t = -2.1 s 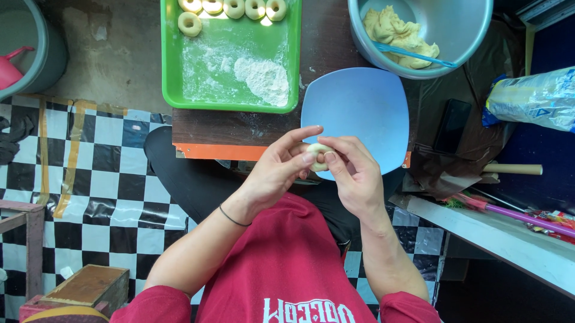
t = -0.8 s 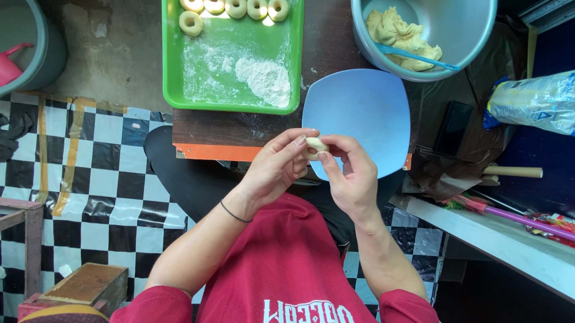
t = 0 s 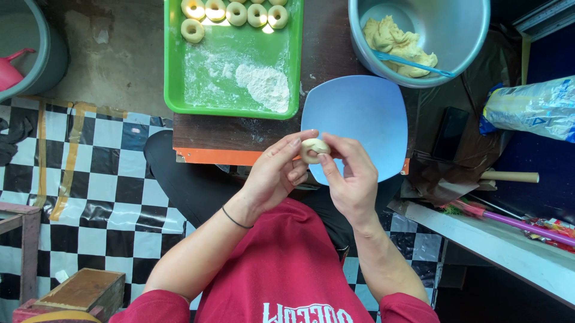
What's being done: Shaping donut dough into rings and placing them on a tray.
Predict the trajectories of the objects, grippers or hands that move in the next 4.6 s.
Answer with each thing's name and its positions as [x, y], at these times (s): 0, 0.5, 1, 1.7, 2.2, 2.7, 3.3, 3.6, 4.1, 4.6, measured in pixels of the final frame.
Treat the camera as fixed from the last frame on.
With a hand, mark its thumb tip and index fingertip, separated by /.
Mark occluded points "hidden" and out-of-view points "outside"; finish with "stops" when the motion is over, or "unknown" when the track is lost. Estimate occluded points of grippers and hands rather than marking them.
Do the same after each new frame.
small dough ring: [314, 151] [298, 152] [305, 161] [350, 125] [442, 129] [349, 123] [378, 142] [446, 144] [344, 129] [404, 136]
left hand: [297, 140]/[312, 130] [292, 127]/[315, 137] [306, 133]/[321, 145] [305, 143]/[301, 139] [306, 146]/[303, 145] [304, 133]/[297, 132] stops
right hand: [320, 153]/[324, 132] [296, 169]/[293, 151] [299, 180]/[301, 165] [344, 143]/[350, 130] [465, 137]/[443, 147] [341, 142]/[347, 127] [394, 148]/[379, 141] [430, 148]/[445, 135] [340, 137]/[342, 132] [406, 148]/[410, 126]

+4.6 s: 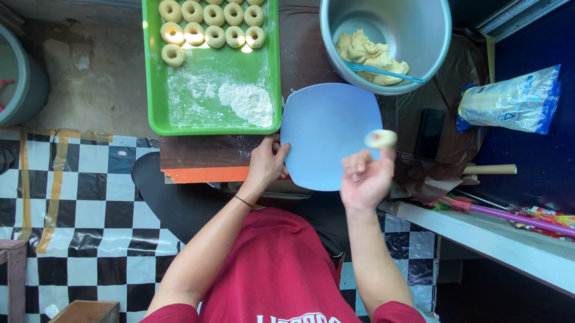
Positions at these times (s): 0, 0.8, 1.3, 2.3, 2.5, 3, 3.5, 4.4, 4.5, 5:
small dough ring: [381, 139] [329, 145] [322, 138] [309, 147] [315, 145] [400, 132] [318, 132] [319, 135] [319, 136] [389, 137]
right hand: [383, 151]/[386, 129] [346, 146]/[330, 145] [321, 154]/[324, 140] [302, 156]/[309, 149] [305, 157]/[315, 146] [327, 162]/[330, 141] [312, 141]/[320, 136] [312, 147]/[321, 139] [322, 141]/[324, 140] [384, 146]/[385, 131]

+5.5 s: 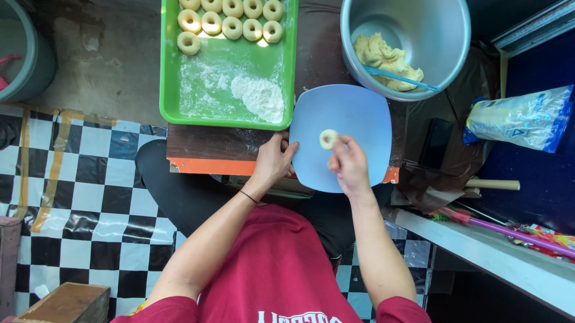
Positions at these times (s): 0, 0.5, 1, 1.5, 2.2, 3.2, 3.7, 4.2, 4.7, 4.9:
small dough ring: [329, 139] [362, 133] [337, 142] [331, 138] [391, 149] [398, 140] [324, 140] [358, 142] [332, 136] [331, 137]
right hand: [337, 143]/[334, 141] [346, 150]/[346, 156] [356, 147]/[340, 144] [325, 152]/[332, 143] [406, 157]/[391, 152] [418, 148]/[396, 146] [318, 148]/[324, 146] [379, 145]/[368, 176] [323, 154]/[330, 144] [321, 145]/[334, 143]

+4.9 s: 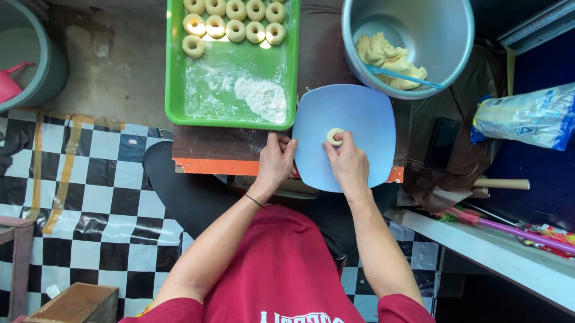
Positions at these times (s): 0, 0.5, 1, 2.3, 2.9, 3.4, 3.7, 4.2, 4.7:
small dough ring: [335, 137] [323, 158] [315, 164] [296, 157] [301, 157] [299, 152] [296, 152] [292, 155] [300, 158]
left hand: [293, 142]/[288, 145] [321, 156]/[324, 145] [291, 132]/[320, 129] [284, 123]/[317, 144] [295, 137]/[313, 134] [290, 136]/[313, 131] [291, 137]/[307, 147] [290, 132]/[297, 147] [302, 141]/[311, 145]
right hand: [325, 145]/[338, 143] [343, 156]/[332, 153] [322, 160]/[320, 149] [327, 160]/[315, 142] [319, 153]/[315, 145] [302, 182]/[296, 153] [292, 181]/[288, 154] [287, 189]/[283, 155] [295, 181]/[291, 155]

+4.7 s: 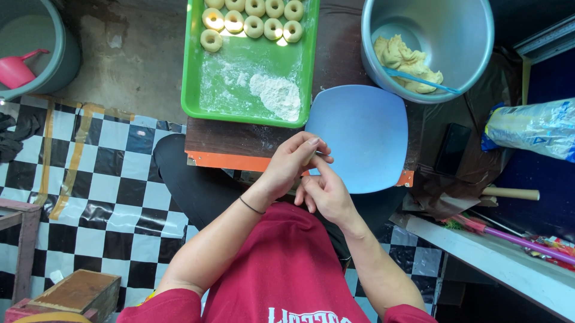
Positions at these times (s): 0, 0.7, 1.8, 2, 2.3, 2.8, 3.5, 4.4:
small dough ring: [312, 157] [303, 149] [320, 154] [319, 151] [304, 153] [305, 160] [323, 160] [326, 161]
left hand: [315, 139]/[323, 144] [318, 141]/[319, 147] [322, 156]/[322, 142] [311, 144]/[315, 134] [294, 128]/[320, 132] [296, 129]/[320, 135] [325, 158]/[325, 158] [312, 149]/[325, 155]
right hand: [305, 180]/[302, 153] [302, 181]/[302, 149] [325, 155]/[325, 144] [324, 156]/[327, 142] [320, 165]/[317, 156] [314, 161]/[317, 147] [331, 161]/[335, 145] [331, 159]/[332, 141]

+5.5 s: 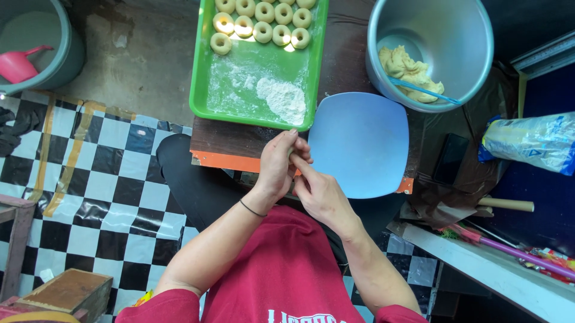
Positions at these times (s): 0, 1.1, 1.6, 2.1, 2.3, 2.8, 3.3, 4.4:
small dough ring: [291, 154] [233, 74] [245, 52] [240, 46] stops
left hand: [293, 130]/[298, 147] [254, 128]/[250, 110] [250, 129]/[249, 110] [247, 130]/[248, 111] [249, 133]/[247, 113] [251, 114]/[257, 95] [365, 138]/[365, 97] [362, 168]/[377, 159]
right hand: [301, 178]/[288, 154] [249, 82]/[238, 78] [258, 57]/[250, 56] [255, 42]/[245, 42] [243, 6]/[254, 7] [305, 106]/[309, 63] [401, 204]/[430, 124] unknown

